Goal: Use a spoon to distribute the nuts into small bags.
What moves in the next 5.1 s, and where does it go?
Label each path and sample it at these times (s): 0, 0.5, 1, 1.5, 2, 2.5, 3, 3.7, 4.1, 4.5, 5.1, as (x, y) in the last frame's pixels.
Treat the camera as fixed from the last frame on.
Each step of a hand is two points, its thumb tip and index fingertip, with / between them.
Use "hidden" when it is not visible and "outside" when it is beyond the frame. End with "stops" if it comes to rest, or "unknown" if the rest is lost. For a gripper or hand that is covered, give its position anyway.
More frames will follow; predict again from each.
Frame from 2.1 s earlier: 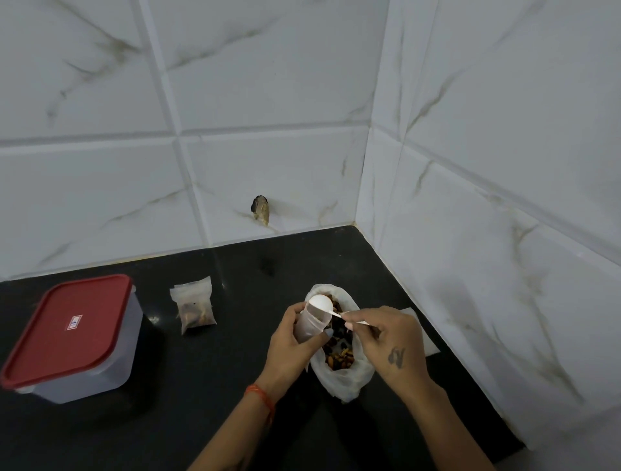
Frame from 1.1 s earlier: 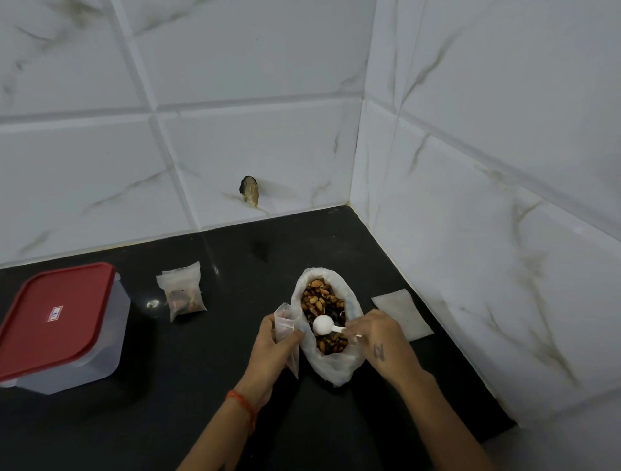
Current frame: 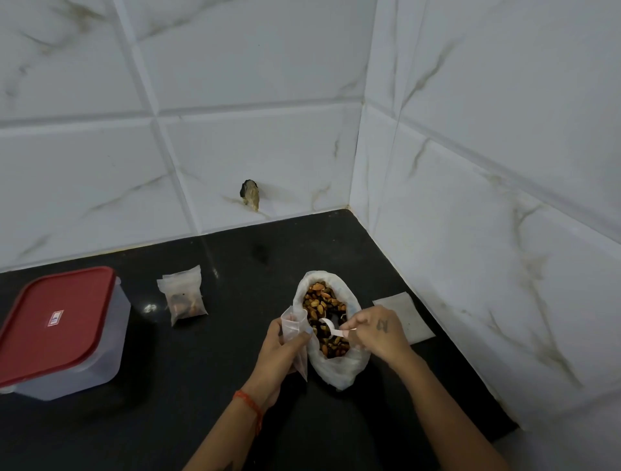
white plastic measuring spoon: (336, 331) (333, 330) (338, 329) (351, 297) (326, 299) (324, 296) (324, 303) (344, 337) (346, 337) (349, 336) (353, 335)
small clear zip bag: (295, 339) (296, 337) (297, 336) (304, 318) (307, 315) (304, 311) (305, 313) (292, 314) (289, 318) (280, 336) (241, 358)
left hand: (312, 331)/(303, 316) (312, 331)/(304, 314) (312, 331)/(304, 316) (326, 324)/(307, 297) (331, 316)/(312, 293) (329, 319)/(309, 296) (330, 317)/(307, 294) (316, 318)/(291, 297) (316, 323)/(286, 300) (276, 328)/(277, 317) (236, 329)/(244, 330)
right hand: (344, 332)/(337, 328) (345, 331)/(340, 327) (351, 332)/(346, 328) (371, 303)/(363, 298) (348, 307)/(337, 301) (345, 305)/(338, 300) (346, 308)/(338, 300) (356, 341)/(357, 338) (292, 317)/(306, 295) (290, 314)/(286, 309) (245, 328)/(243, 329)

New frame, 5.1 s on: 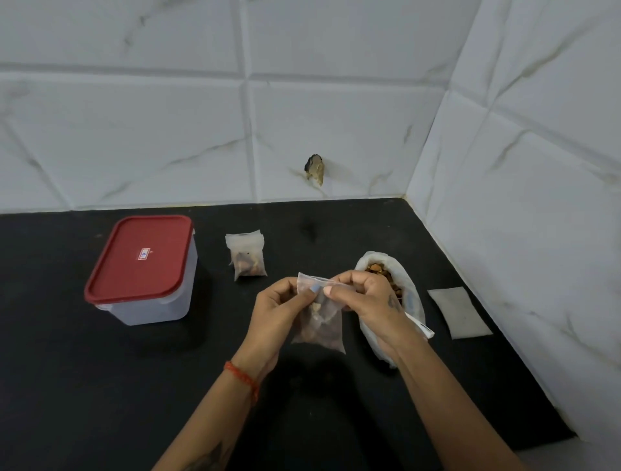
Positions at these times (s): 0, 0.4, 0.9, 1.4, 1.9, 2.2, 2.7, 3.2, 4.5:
small clear zip bag: (319, 315) (312, 311) (316, 307) (317, 309) (319, 309) (315, 307) (303, 302) (259, 297) (252, 270)
left hand: (316, 287)/(324, 290) (307, 285)/(310, 291) (309, 287)/(312, 280) (307, 284)/(311, 281) (301, 281)/(312, 283) (294, 280)/(306, 282) (278, 276)/(293, 278) (237, 276)/(242, 277) (320, 241)/(305, 214)
right hand: (324, 288)/(322, 289) (315, 287)/(314, 289) (320, 284)/(314, 282) (317, 281)/(312, 283) (315, 282)/(314, 285) (314, 279)/(309, 282) (315, 276)/(309, 281) (270, 275)/(266, 276) (324, 251)/(326, 217)

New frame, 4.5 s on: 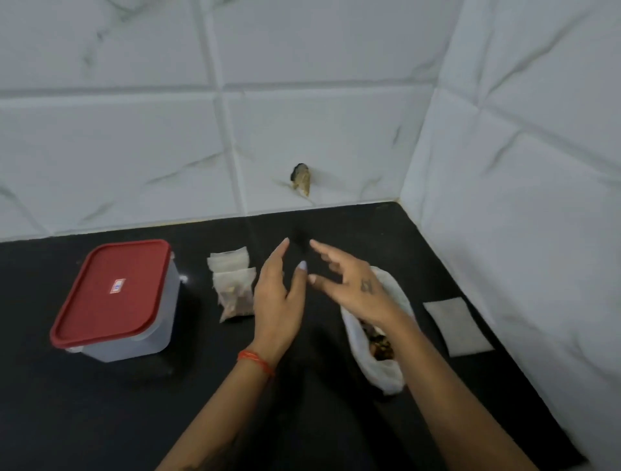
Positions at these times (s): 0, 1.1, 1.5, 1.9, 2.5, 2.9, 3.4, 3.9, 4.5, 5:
small clear zip bag: (458, 326) (467, 322) (441, 289) (356, 314) (343, 320) (349, 324) (350, 321) (353, 322) (352, 329) (346, 335)
left hand: (303, 265)/(286, 235) (475, 328)/(447, 301) (437, 290)/(415, 268) (380, 307)/(328, 286) (366, 349)/(346, 292) (374, 359)/(359, 291) (377, 346)/(363, 290) (378, 347)/(369, 291) (373, 350)/(364, 300) (371, 355)/(348, 306)
right hand: (308, 276)/(309, 237) (481, 338)/(479, 314) (451, 304)/(462, 277) (360, 339)/(375, 308) (355, 306)/(354, 297) (358, 311)/(363, 298) (354, 309)/(349, 297) (360, 319)/(356, 315) (381, 313)/(379, 297) (407, 342)/(404, 331)

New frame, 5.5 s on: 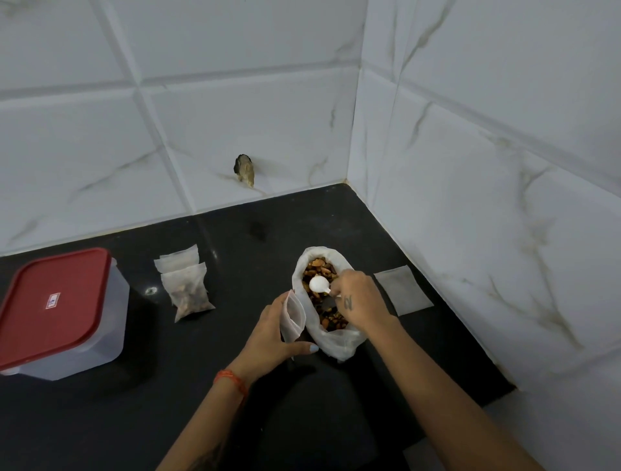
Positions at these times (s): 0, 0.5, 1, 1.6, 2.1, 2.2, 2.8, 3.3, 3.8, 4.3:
white plastic measuring spoon: (328, 289) (337, 291) (330, 300) (336, 295) (336, 271) (333, 274) (324, 281) (326, 273) (324, 270) (323, 265)
small clear zip bag: (292, 319) (291, 315) (299, 308) (292, 302) (296, 290) (297, 289) (308, 286) (306, 282) stops
left hand: (320, 347)/(294, 288) (314, 333)/(290, 282) (315, 325)/(297, 284) (311, 321)/(298, 287) (325, 306)/(302, 272) (327, 304)/(305, 272) (332, 301)/(314, 264) (330, 291)/(318, 262) (332, 293)/(316, 263) (329, 289)/(313, 258)
right hand: (335, 292)/(330, 289) (338, 295)/(334, 291) (332, 304)/(332, 299) (346, 296)/(342, 293) (349, 273)/(347, 269) (345, 275)/(342, 270) (333, 282)/(323, 276) (333, 275)/(329, 265) (335, 274)/(330, 265) (338, 271)/(331, 262)

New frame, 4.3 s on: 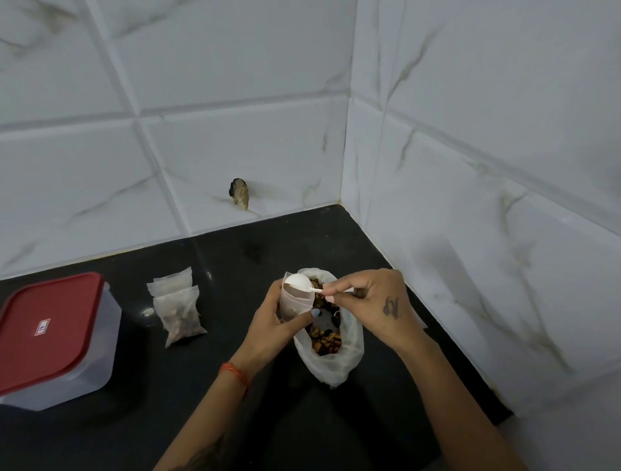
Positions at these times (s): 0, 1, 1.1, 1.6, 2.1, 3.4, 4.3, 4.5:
white plastic measuring spoon: (312, 288) (302, 313) (299, 299) (309, 292) (313, 311) (332, 323) (326, 330) (328, 330)
small clear zip bag: (295, 301) (286, 316) (282, 316) (283, 309) (276, 321) (282, 337) stops
left hand: (319, 312)/(304, 281) (300, 326)/(287, 292) (296, 320)/(285, 289) (297, 316)/(289, 291) (290, 318)/(283, 309) (295, 355)/(294, 330) (297, 341)/(303, 320) (302, 340)/(296, 315)
right hand: (327, 294)/(320, 286) (317, 312)/(307, 312) (319, 304)/(306, 303) (324, 300)/(318, 290) (323, 317)/(315, 305) (339, 329)/(328, 322) (342, 339)/(333, 329) (343, 337)/(336, 329)

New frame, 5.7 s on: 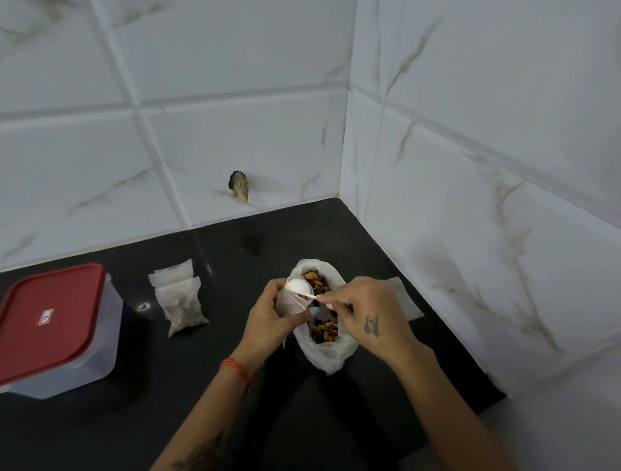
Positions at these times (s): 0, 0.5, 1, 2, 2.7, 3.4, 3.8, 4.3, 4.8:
white plastic measuring spoon: (310, 295) (313, 283) (314, 301) (313, 283) (323, 306) (316, 286) (328, 297) (325, 305) (328, 304)
small clear zip bag: (291, 303) (291, 298) (276, 316) (286, 319) (286, 318) (287, 318) (285, 317) stops
left hand: (318, 310)/(299, 283) (315, 309)/(299, 281) (299, 314)/(282, 300) (307, 315)/(295, 303) stops
right hand: (328, 301)/(315, 291) (333, 292)/(325, 281) (324, 301)/(317, 303) (324, 295)/(318, 292) (328, 309)/(322, 300) (325, 295)/(316, 288) (336, 304)/(328, 297) (333, 310)/(331, 304) (341, 310)/(337, 305)

